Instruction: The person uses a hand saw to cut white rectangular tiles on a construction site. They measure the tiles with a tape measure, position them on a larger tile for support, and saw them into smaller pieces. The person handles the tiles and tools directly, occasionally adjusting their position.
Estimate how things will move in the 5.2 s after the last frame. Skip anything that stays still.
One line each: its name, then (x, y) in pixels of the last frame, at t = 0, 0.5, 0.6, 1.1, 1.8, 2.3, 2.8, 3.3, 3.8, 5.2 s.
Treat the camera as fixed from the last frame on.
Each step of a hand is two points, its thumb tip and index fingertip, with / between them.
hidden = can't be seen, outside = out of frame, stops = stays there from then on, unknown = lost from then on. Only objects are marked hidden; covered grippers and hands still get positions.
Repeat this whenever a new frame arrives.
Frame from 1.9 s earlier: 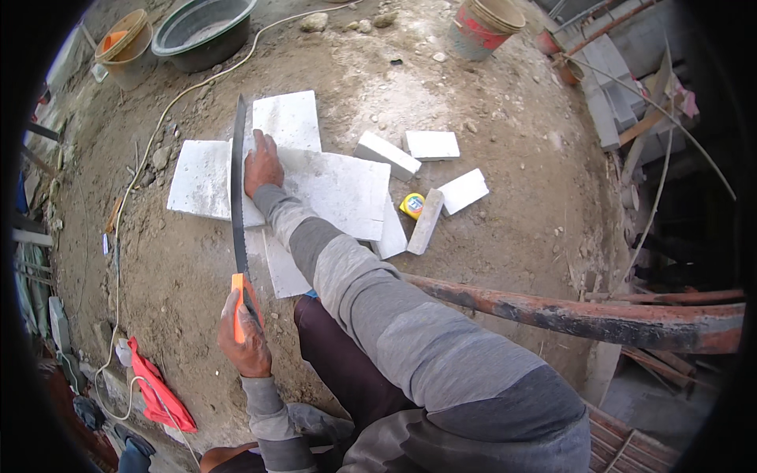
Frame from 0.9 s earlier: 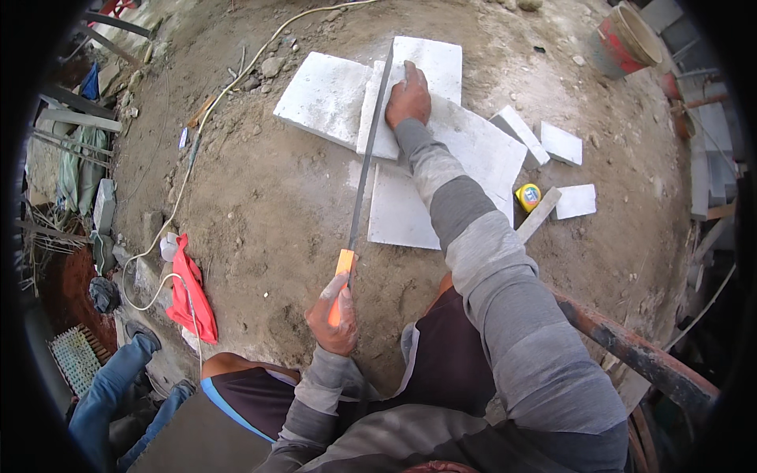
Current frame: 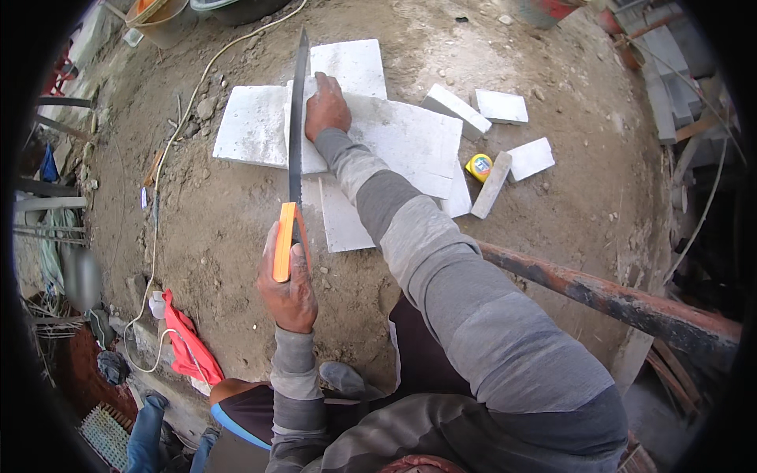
hand saw with orange handle: (295, 171) (293, 166) (296, 164) (296, 193) (300, 197) (310, 240) (303, 181) (300, 228) (293, 172) (305, 232)
left hand: (297, 250)/(279, 229) (291, 233)/(272, 211) (296, 234)/(282, 214) (296, 260)/(295, 247) (306, 281)/(305, 268) (317, 318)/(315, 306) (313, 271)/(309, 260) (308, 303)/(304, 289) (300, 247)/(300, 234) (311, 311)/(308, 298)
right hand: (315, 99)/(320, 76) (320, 94)/(323, 74) (321, 95)/(324, 75) (324, 94)/(326, 74) (324, 94)/(328, 74) (325, 92)/(327, 72) (326, 92)/(328, 73) (325, 92)/(328, 72) (323, 93)/(335, 70) (323, 89)/(328, 69)

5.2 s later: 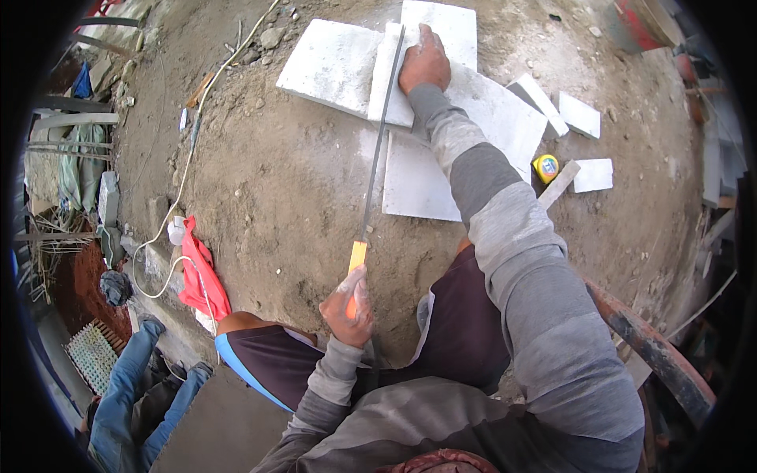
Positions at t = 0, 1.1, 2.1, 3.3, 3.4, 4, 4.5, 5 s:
hand saw with orange handle: (371, 187) (368, 175) (387, 136) (371, 193) (375, 178) (373, 181) (376, 127) (369, 181)
left hand: (359, 273)/(359, 259) (357, 256)/(359, 242) (364, 209)/(364, 196) (361, 278)/(360, 266) (364, 265)/(361, 253) (368, 249)/(344, 222) (359, 236)/(338, 204) (346, 283)/(333, 249)

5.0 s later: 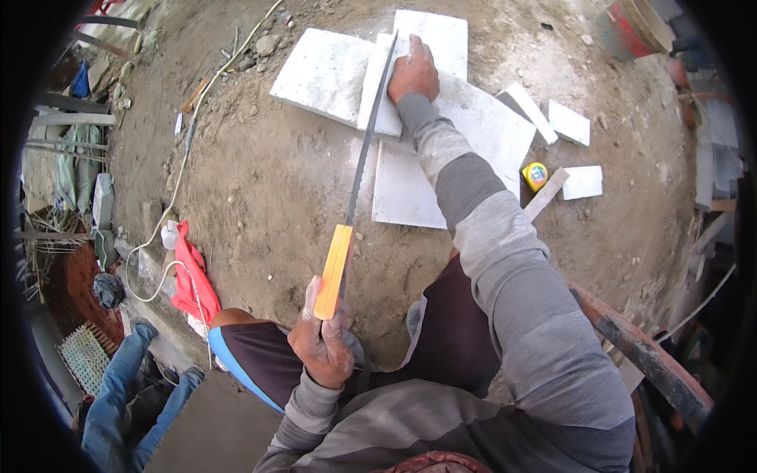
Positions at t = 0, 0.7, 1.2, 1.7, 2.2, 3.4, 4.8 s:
hand saw with orange handle: (357, 189) (372, 160) (379, 121) (369, 156) (357, 211) (364, 181) (365, 170)
left hand: (334, 287)/(322, 255) (345, 263)/(329, 234) (365, 193)/(356, 174) (353, 233)/(353, 219) (344, 291)/(344, 277) (352, 265)/(352, 253) (349, 252)/(350, 240)

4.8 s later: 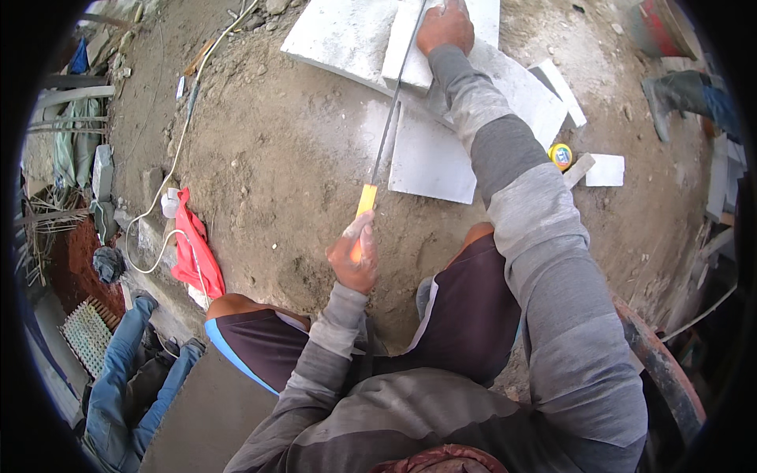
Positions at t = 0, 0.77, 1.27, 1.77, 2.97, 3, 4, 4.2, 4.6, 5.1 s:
hand saw with orange handle: (384, 140) (387, 124) (384, 149) (387, 129) (383, 150) (380, 151) (385, 137) (389, 135) (384, 139) (392, 113)
left hand: (365, 230)/(366, 217) (373, 194)/(372, 180) (364, 230)/(366, 216) (374, 209)/(376, 194) (366, 237)/(367, 224) (367, 228)/(369, 216) (369, 216)/(370, 204) (372, 207)/(372, 195) (371, 210)/(370, 196) (375, 188)/(377, 176)

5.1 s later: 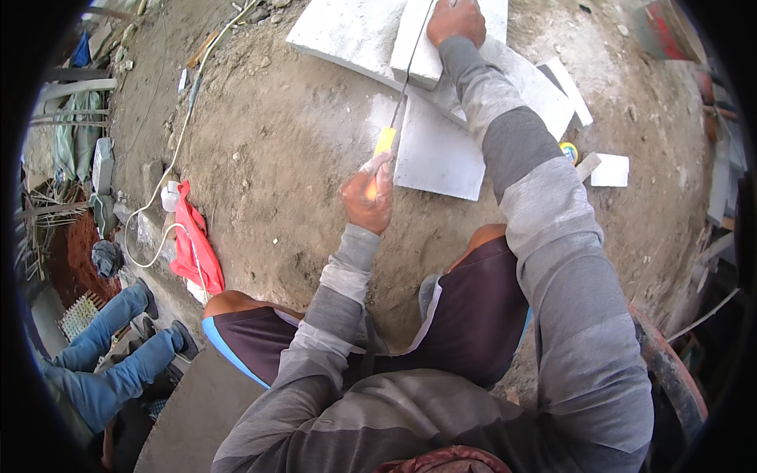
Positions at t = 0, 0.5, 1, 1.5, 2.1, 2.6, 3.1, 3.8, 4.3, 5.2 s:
hand saw with orange handle: (401, 101) (393, 123) (400, 94) (396, 131) (408, 85) (406, 98) (408, 84) (406, 101) (409, 108) (394, 116)
small thick white block: (428, 39) (428, 37) (427, 31) (432, 33) (429, 30) (431, 29) (435, 28) (435, 29) (443, 32) (537, 69)
left hand: (381, 176)/(383, 164) (379, 195)/(379, 183) (379, 187)/(381, 175) (378, 212)/(378, 200) (396, 161)/(398, 148) (395, 172)/(395, 160) (399, 158)/(399, 147) (395, 181)/(395, 169) (396, 205)/(396, 191) (361, 190)/(359, 175)
right hand: (441, 1)/outside (443, 3)/outside (442, 1)/outside outside outside outside outside outside outside (570, 57)/(547, 56)

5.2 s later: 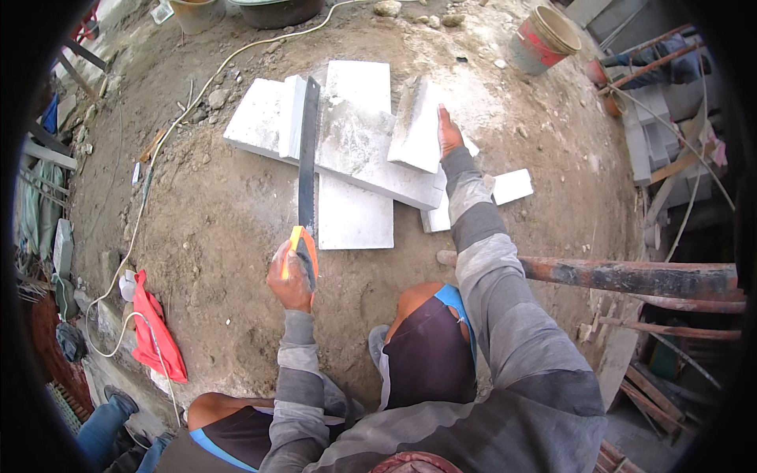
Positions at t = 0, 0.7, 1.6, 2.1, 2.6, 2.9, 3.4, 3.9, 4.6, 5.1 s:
hand saw with orange handle: (306, 189) (285, 188) (337, 203) (351, 221) (358, 191) (357, 192) (358, 200) (372, 189) (357, 182) (360, 145)
small thick white block: (416, 125) (402, 158) (410, 152) (420, 146) (422, 144) (421, 141) (419, 142) (417, 158) (480, 122) (480, 122)
left hand: (290, 253)/(287, 242) (278, 252)/(270, 243) (352, 283)/(337, 264) (376, 310)/(358, 284) (378, 264)/(364, 240) (378, 256)/(365, 233) (375, 256)/(364, 239) (343, 244)/(339, 231) (318, 214)/(322, 213) (352, 244)/(332, 226)
right hand: (439, 104)/(424, 111) (398, 185)/(430, 145) (413, 107)/(421, 124) (430, 104)/(437, 109) (429, 100)/(437, 105) (427, 98)/(436, 104) (422, 98)/(433, 106) (429, 141)/(439, 152) (454, 165)/(461, 172) (375, 219)/(358, 234)

